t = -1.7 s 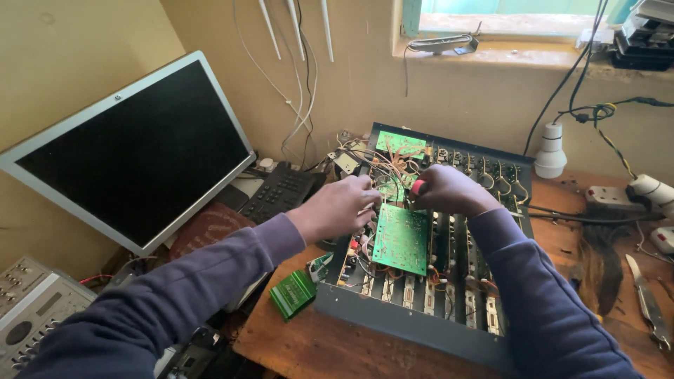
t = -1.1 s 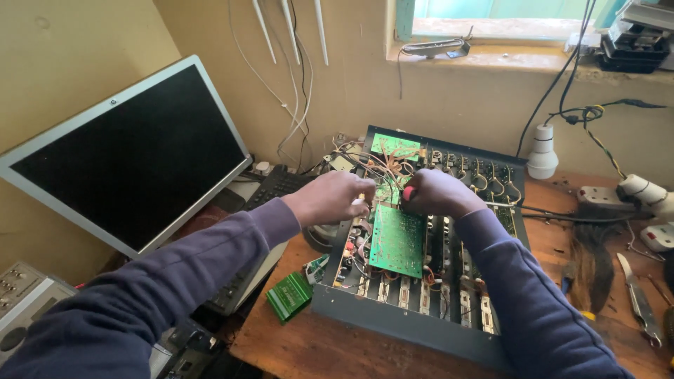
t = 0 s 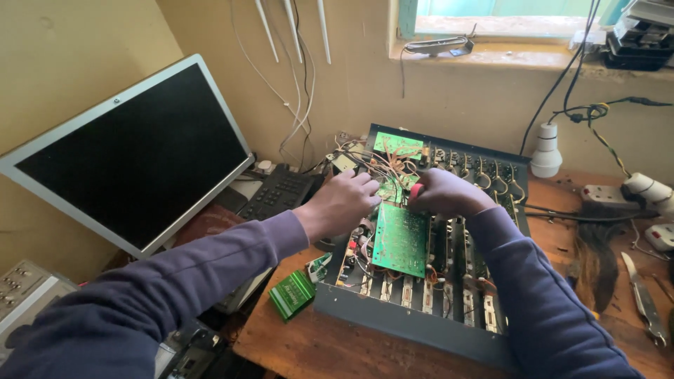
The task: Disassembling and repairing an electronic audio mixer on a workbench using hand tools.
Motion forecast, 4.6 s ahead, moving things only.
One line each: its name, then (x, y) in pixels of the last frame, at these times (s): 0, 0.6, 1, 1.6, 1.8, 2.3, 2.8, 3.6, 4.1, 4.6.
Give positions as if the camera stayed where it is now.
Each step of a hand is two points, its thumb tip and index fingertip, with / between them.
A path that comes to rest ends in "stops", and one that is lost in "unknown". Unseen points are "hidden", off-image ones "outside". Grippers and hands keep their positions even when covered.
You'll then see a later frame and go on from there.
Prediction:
left hand: (361, 205)/(367, 205) (377, 209)/(369, 197) (371, 208)/(372, 206) (374, 212)/(373, 200) (373, 211)/(372, 198) (375, 210)/(372, 199) (359, 209)/(366, 200) (354, 211)/(350, 201) (356, 206)/(353, 196) (363, 202)/(356, 199)
right hand: (410, 211)/(419, 211) (406, 211)/(415, 206) (408, 211)/(417, 209) (408, 208)/(416, 203) (407, 210)/(412, 202) (410, 209)/(409, 200) (404, 211)/(406, 203) (408, 211)/(404, 197) (407, 206)/(401, 190) (414, 205)/(406, 194)

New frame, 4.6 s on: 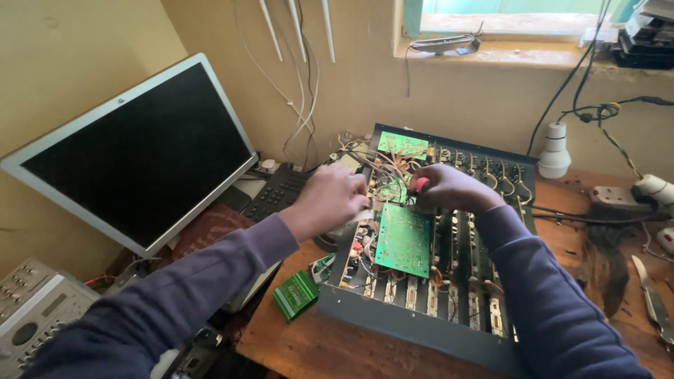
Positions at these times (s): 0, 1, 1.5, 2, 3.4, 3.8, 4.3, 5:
left hand: (368, 201)/(361, 198) (384, 199)/(377, 195) (384, 195)/(374, 191) (383, 198)/(377, 196) (383, 198)/(378, 195) (379, 197)/(380, 190) (379, 194)/(393, 185) (394, 182)/(399, 185)
right hand: (420, 205)/(412, 193) (402, 195)/(403, 187) (396, 205)/(400, 199) (407, 210)/(411, 203) (413, 205)/(415, 198) stops

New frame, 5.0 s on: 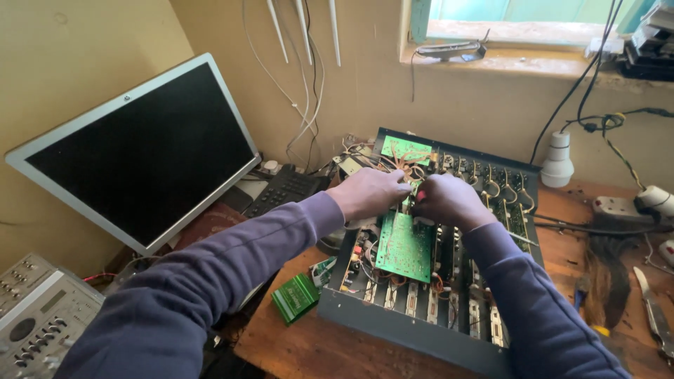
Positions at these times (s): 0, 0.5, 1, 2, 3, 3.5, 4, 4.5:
red-handled screwdriver: (421, 196) (428, 194) (428, 193) (448, 223) (456, 223) (457, 229) stops
left hand: (397, 189)/(401, 193) (409, 205)/(408, 198) (412, 205)/(410, 198) (373, 196)/(386, 190) (383, 211)/(379, 204) (377, 207)/(374, 209) (381, 206)/(373, 207) (384, 206)/(375, 207)

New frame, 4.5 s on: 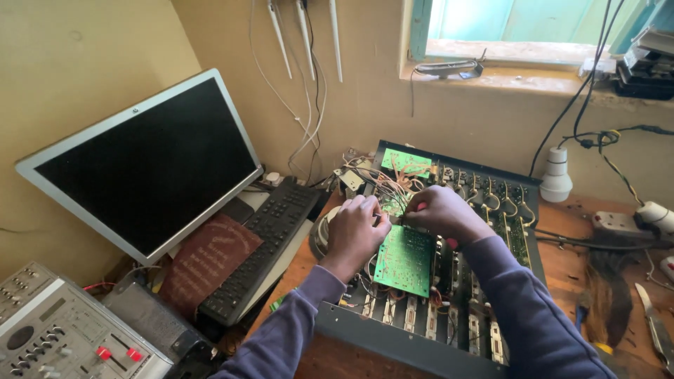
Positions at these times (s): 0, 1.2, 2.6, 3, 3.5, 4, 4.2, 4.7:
red-handled screwdriver: (452, 243) (448, 246) (445, 250) (450, 263) stops
right hand: (402, 220)/(405, 218) (400, 217)/(406, 218) (402, 220)/(414, 226) (409, 226)/(411, 225) (407, 235)/(403, 229) (421, 228)/(417, 222) (423, 226)/(424, 229) (411, 227)/(414, 227)

